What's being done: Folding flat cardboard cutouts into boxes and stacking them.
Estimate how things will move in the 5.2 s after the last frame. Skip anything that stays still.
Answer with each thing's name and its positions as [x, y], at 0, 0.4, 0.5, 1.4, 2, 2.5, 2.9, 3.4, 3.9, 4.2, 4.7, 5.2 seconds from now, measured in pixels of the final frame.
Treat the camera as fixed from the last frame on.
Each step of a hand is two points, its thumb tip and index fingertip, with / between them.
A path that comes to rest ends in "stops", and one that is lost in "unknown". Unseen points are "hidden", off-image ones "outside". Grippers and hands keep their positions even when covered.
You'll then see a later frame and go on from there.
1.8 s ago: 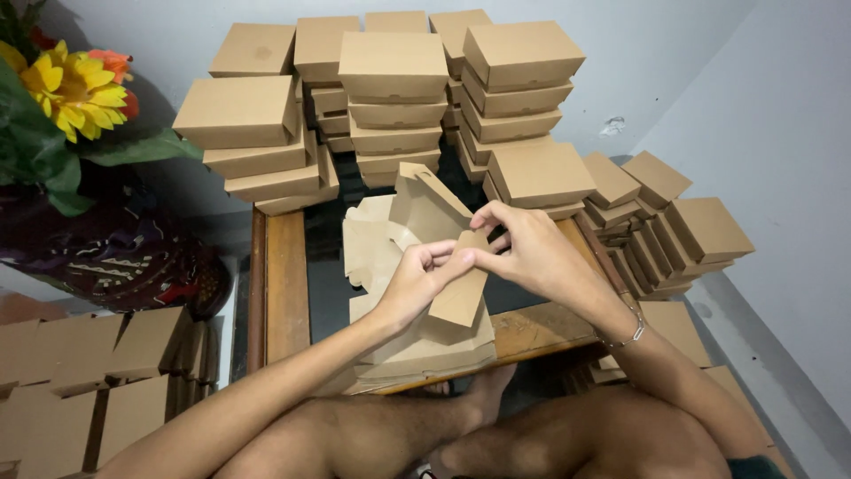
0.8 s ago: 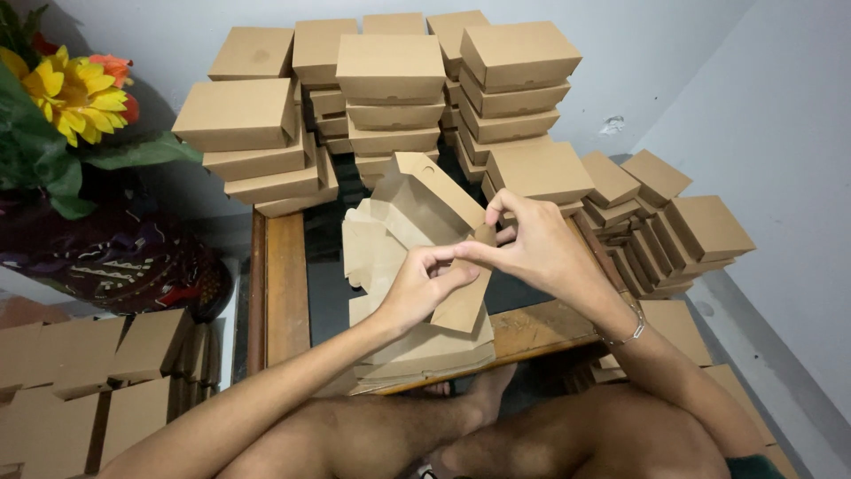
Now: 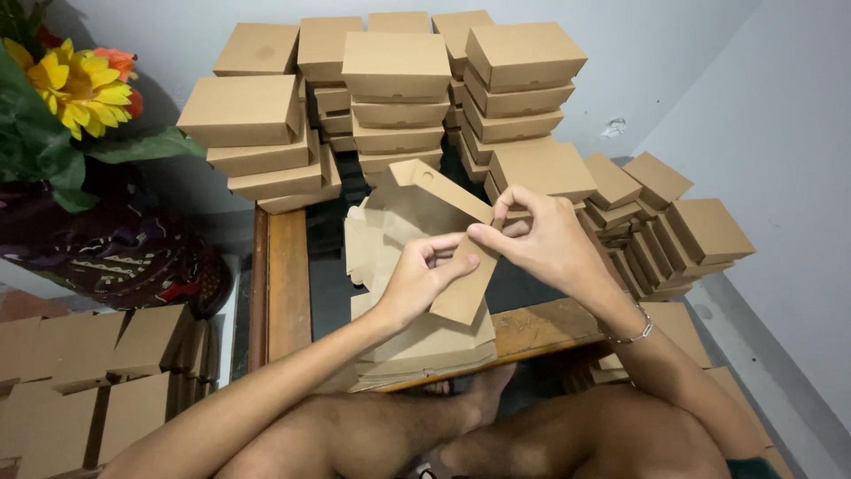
brown cardboard clamshell box: [432, 239] [434, 268] [436, 270] [396, 219] [363, 254] [372, 243] [384, 241] [401, 227] [406, 224] stops
left hand: [487, 259]/[489, 235] [469, 236]/[472, 232] [464, 223]/[465, 224] [456, 251]/[445, 222] [413, 272]/[427, 253] [411, 264]/[429, 245] [425, 251]/[446, 227] [465, 243]/[462, 222] [459, 230]/[463, 247] [453, 236]/[457, 251] [454, 238]/[458, 255] [440, 236]/[443, 231]
right hand: [480, 231]/[505, 226] [473, 241]/[472, 219] [467, 238]/[461, 217] [466, 224]/[476, 238] [454, 238]/[448, 228] [456, 239]/[468, 225] [450, 236]/[461, 226] [463, 225]/[475, 216] [466, 223]/[476, 215] [471, 219]/[481, 216] [474, 216]/[485, 212] [465, 220]/[479, 208]

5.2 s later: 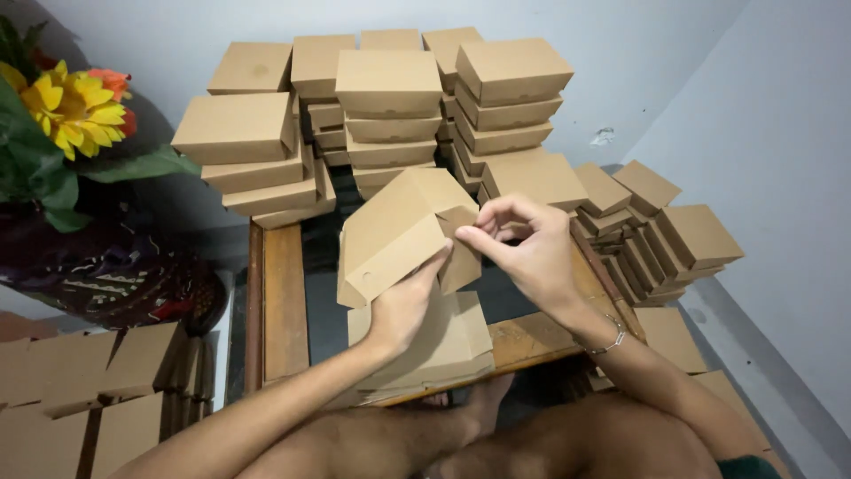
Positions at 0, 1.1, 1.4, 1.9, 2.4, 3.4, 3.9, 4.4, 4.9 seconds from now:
brown cardboard clamshell box: [406, 237] [409, 249] [408, 248] [390, 237] [387, 227] [380, 246] [400, 260] [400, 270] [392, 270]
left hand: [437, 246]/[440, 241] [444, 257]/[452, 232] [434, 255]/[440, 222] [442, 251]/[427, 223] [456, 255]/[455, 236] [427, 287]/[414, 299] [445, 318]/[436, 298] [406, 313]/[389, 310] [405, 311]/[391, 309]
right hand: [461, 230]/[475, 218] [463, 231]/[469, 220] [463, 234]/[467, 222] [465, 237]/[469, 230] [469, 241]/[466, 236] [458, 287]/[460, 265] [467, 277]/[469, 262] [469, 275]/[471, 264] [464, 284]/[468, 272]

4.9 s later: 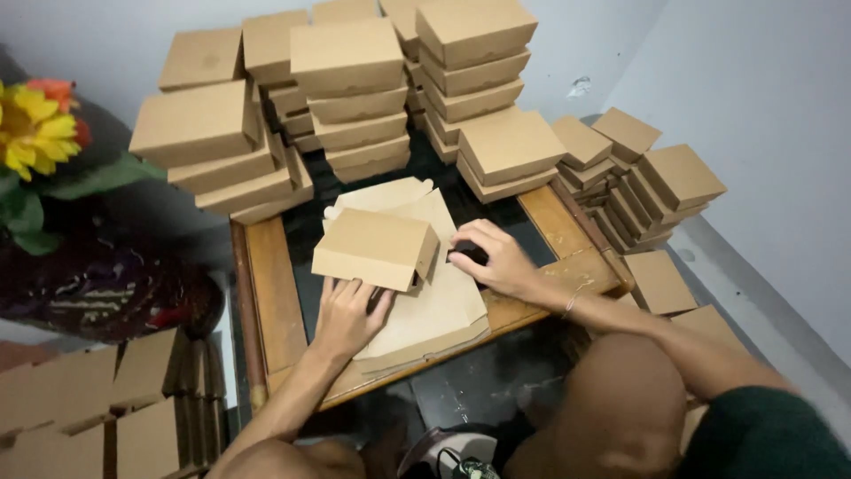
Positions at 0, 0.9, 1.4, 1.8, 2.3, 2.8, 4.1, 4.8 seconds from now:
brown cardboard clamshell box: [376, 250] [388, 240] [382, 233] [374, 224] [361, 221] [371, 224] [346, 206] [338, 207]
left hand: [394, 290]/[381, 289] [408, 292]/[389, 281] [409, 289]/[396, 266] [410, 271]/[381, 265] [394, 239]/[390, 242] [424, 263]/[391, 255] [393, 215]/[388, 201] [385, 192]/[377, 193]
right hand: [450, 255]/[452, 243] [443, 259]/[434, 237] [439, 249]/[437, 227] [432, 235]/[431, 216] [418, 221]/[407, 209] [446, 212]/[419, 209] [410, 221]/[412, 213] [393, 181]/[392, 174]

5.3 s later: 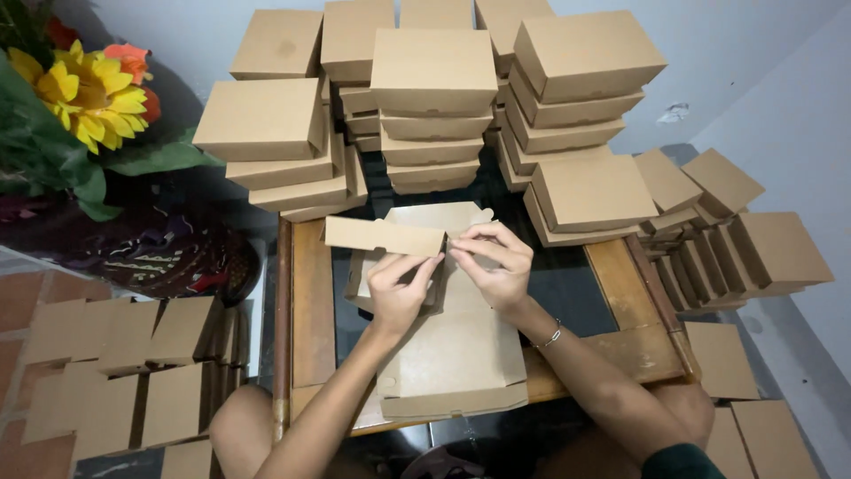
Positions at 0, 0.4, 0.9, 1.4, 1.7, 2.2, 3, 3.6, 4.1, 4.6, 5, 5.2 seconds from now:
brown cardboard clamshell box: [390, 263] [390, 262] [390, 263] [384, 265] [382, 266] [384, 269] [394, 270] [411, 266] [417, 257] [416, 290] [416, 293] [418, 297]
left hand: [438, 257]/[438, 257] [434, 256]/[438, 256] [436, 259]/[438, 257] [432, 263]/[434, 265] [434, 263]/[435, 265] [440, 254]/[436, 263] [455, 280]/[452, 278] [480, 294]/[473, 273] [276, 206]/[334, 184] [389, 226]/[431, 217] [380, 251]/[419, 213] [382, 251]/[417, 223]
right hand: [452, 245]/[453, 240] [452, 248]/[453, 244] [452, 250]/[453, 248] [450, 250]/[453, 249] [452, 254]/[456, 256] [448, 257]/[450, 260] [450, 264]/[455, 264] [459, 259]/[479, 232] [485, 226]/[484, 208] [450, 240]/[442, 229] [452, 247]/[441, 247] [450, 248]/[445, 251]

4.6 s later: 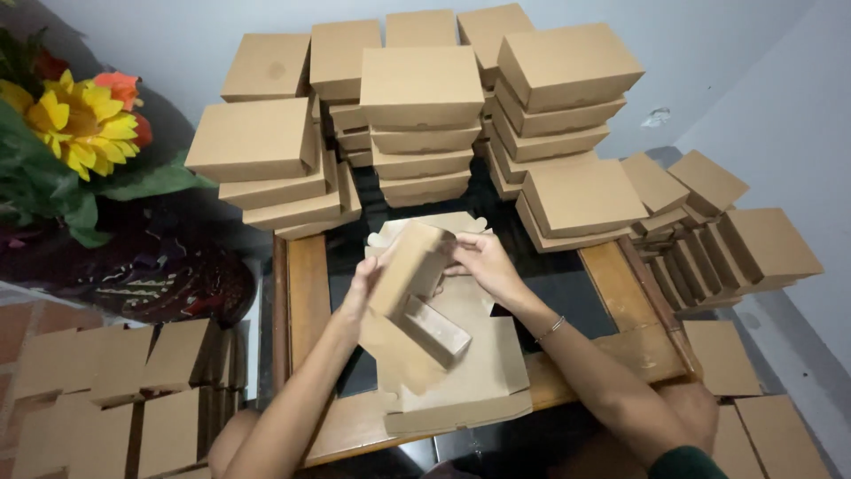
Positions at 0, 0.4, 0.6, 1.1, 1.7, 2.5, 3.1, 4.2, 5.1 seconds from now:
brown cardboard clamshell box: [414, 303] [413, 307] [416, 310] [418, 301] [422, 314] [422, 314] [425, 313] [417, 284] [434, 276]
left hand: [383, 241]/[425, 230] [376, 266]/[413, 226] [378, 265]/[411, 236] [383, 285]/[401, 223] [392, 297]/[413, 230] [388, 299]/[410, 228] [390, 299]/[412, 227] [362, 267]/[397, 247] [385, 282]/[371, 238]
right hand: [445, 252]/[436, 241] [448, 258]/[437, 259] [446, 260]/[441, 263] [447, 255]/[436, 258] [452, 260]/[449, 261] [455, 260]/[451, 260] [456, 258]/[454, 262] [443, 253]/[443, 240] [469, 235]/[470, 216]

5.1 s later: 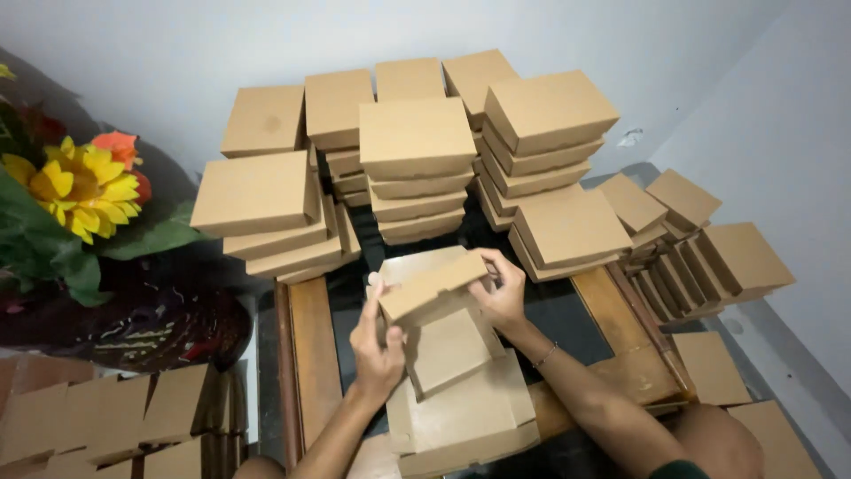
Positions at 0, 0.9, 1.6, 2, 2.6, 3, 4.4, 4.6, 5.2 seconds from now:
left hand: [394, 329]/[378, 286] [394, 341]/[389, 302] [366, 308]/[357, 277] [367, 308]/[359, 285] [383, 314]/[377, 303] [395, 317]/[387, 309] [412, 322]/[407, 317] [412, 322]/[406, 316] [407, 316]/[401, 313]
right hand: [469, 274]/[469, 255] [463, 292]/[465, 276] [464, 270]/[475, 271] [472, 268]/[481, 271] [481, 264]/[488, 281] [481, 261]/[488, 282] [479, 265]/[480, 276] [476, 266]/[477, 274] [467, 298]/[474, 288]

